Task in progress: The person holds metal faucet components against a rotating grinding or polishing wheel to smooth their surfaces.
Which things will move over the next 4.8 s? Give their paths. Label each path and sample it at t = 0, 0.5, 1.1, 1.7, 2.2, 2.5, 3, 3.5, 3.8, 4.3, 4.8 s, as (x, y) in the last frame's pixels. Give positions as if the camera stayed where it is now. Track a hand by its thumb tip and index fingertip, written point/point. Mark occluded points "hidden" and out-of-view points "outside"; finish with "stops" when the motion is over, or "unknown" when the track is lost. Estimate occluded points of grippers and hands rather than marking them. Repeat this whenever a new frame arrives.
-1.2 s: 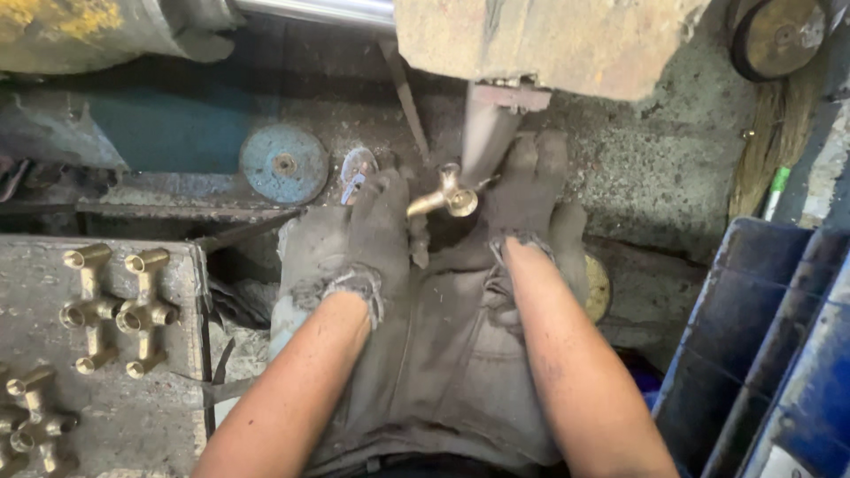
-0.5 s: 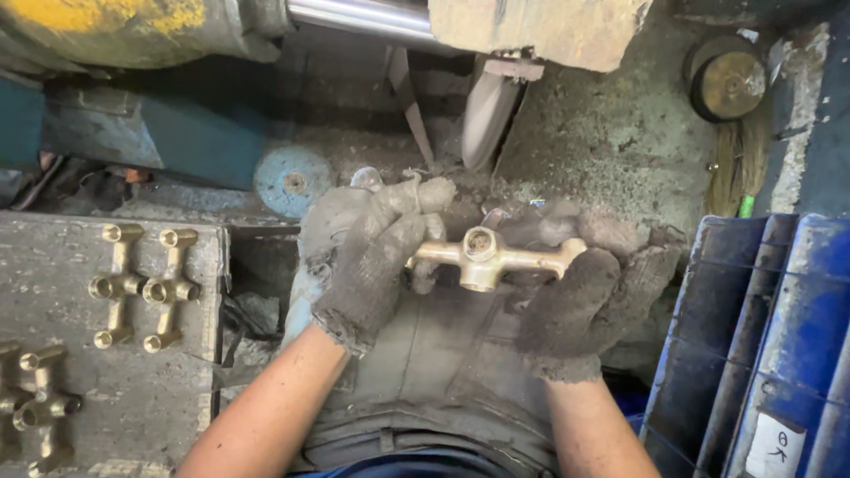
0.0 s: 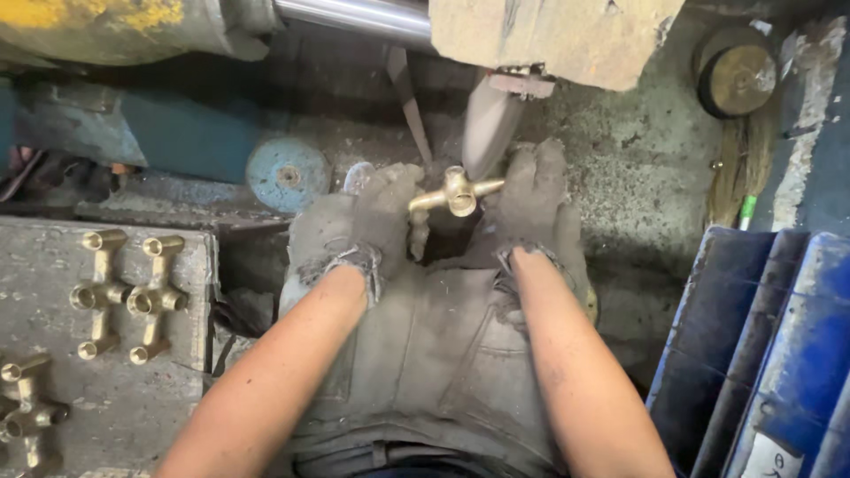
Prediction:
brass faucet body: (458, 194) (453, 193) (454, 193) (472, 247) (473, 275) (459, 197) (453, 195) (452, 196) (451, 194) (492, 291) (489, 298)
left hand: (414, 172)/(420, 178) (406, 167)/(414, 173) (404, 170)/(412, 173) (409, 218)/(429, 207) (403, 242)/(425, 214) (408, 180)/(420, 177) (408, 173)/(412, 173) (405, 174)/(411, 174) (405, 167)/(410, 171) (432, 226)/(450, 240) (424, 244)/(455, 223)
right hand: (499, 183)/(524, 148) (489, 172)/(515, 154) (501, 159)/(521, 147) (577, 232)/(559, 221) (584, 254)/(561, 226) (525, 165)/(521, 158) (517, 150)/(520, 149) (511, 153)/(519, 151) (493, 157)/(510, 144) (596, 297)/(549, 266) (613, 286)/(590, 269)

